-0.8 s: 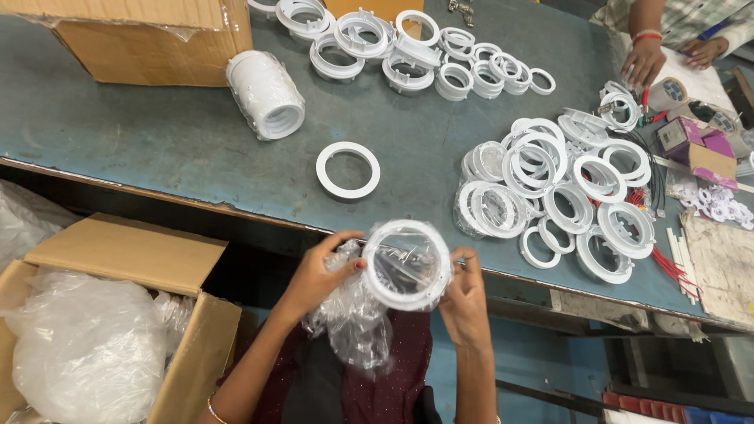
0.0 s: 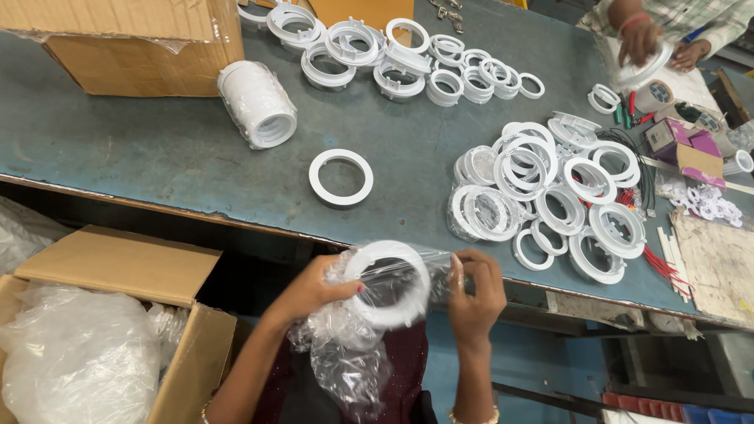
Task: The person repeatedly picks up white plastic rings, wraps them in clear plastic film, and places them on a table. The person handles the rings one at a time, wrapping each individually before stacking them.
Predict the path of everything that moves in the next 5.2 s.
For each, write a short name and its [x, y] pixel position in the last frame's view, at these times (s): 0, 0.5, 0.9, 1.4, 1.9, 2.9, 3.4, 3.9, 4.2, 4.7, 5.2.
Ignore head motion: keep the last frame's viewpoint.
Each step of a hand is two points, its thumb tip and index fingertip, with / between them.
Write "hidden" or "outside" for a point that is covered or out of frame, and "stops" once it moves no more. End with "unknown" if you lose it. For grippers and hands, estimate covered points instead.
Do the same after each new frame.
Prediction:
white plastic ring with tabs: [386, 284] [377, 269] [369, 248] [373, 276] [373, 270] [378, 226] [403, 190] [409, 193] stops
crumpled clear plastic film: [350, 336] [347, 324] [361, 311] [339, 330] [346, 324] [306, 269] [267, 239] [355, 222] [359, 244] [383, 241] [391, 261]
left hand: [362, 289]/[370, 275] [352, 278]/[360, 269] [347, 254]/[353, 248] [344, 287]/[355, 271] [328, 254]/[334, 255] [273, 219]/[277, 219] [213, 213]/[216, 208] [325, 235]/[337, 217] [330, 232]/[337, 217] [365, 255]/[361, 235] [327, 222]/[329, 206]
right hand: [452, 261]/[458, 268] [427, 261]/[428, 258] [441, 261]/[421, 274] [408, 304]/[405, 261] [419, 292]/[393, 260] [411, 240]/[401, 235] [393, 218]/[398, 199] [331, 275]/[348, 231] [357, 272]/[362, 243] [376, 270]/[390, 236] [414, 286]/[420, 257]

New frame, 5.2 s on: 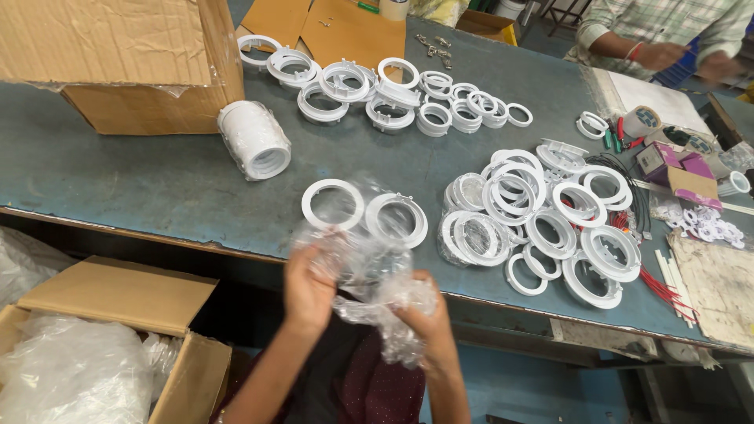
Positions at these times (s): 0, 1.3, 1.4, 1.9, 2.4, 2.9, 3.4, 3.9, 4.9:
crumpled clear plastic film: [375, 283] [392, 322] [396, 325] [437, 348] [392, 336] [343, 330] [283, 321] [253, 309] [203, 244]
left hand: [314, 246]/[316, 231] [351, 322]/[339, 293] [359, 300]/[344, 277] [387, 256]/[381, 243] [321, 310]/[332, 310] [301, 314]/[304, 304] [271, 343]/[283, 314] [229, 320]/[234, 303] [138, 236]/[165, 236]
right hand: [395, 307]/[403, 278] [399, 319]/[399, 304] [403, 324]/[404, 309] [442, 348]/[443, 336] [406, 341]/[407, 325] [355, 334]/[357, 315] [300, 311]/[292, 284] [241, 331]/[268, 280] [266, 318]/[265, 302]

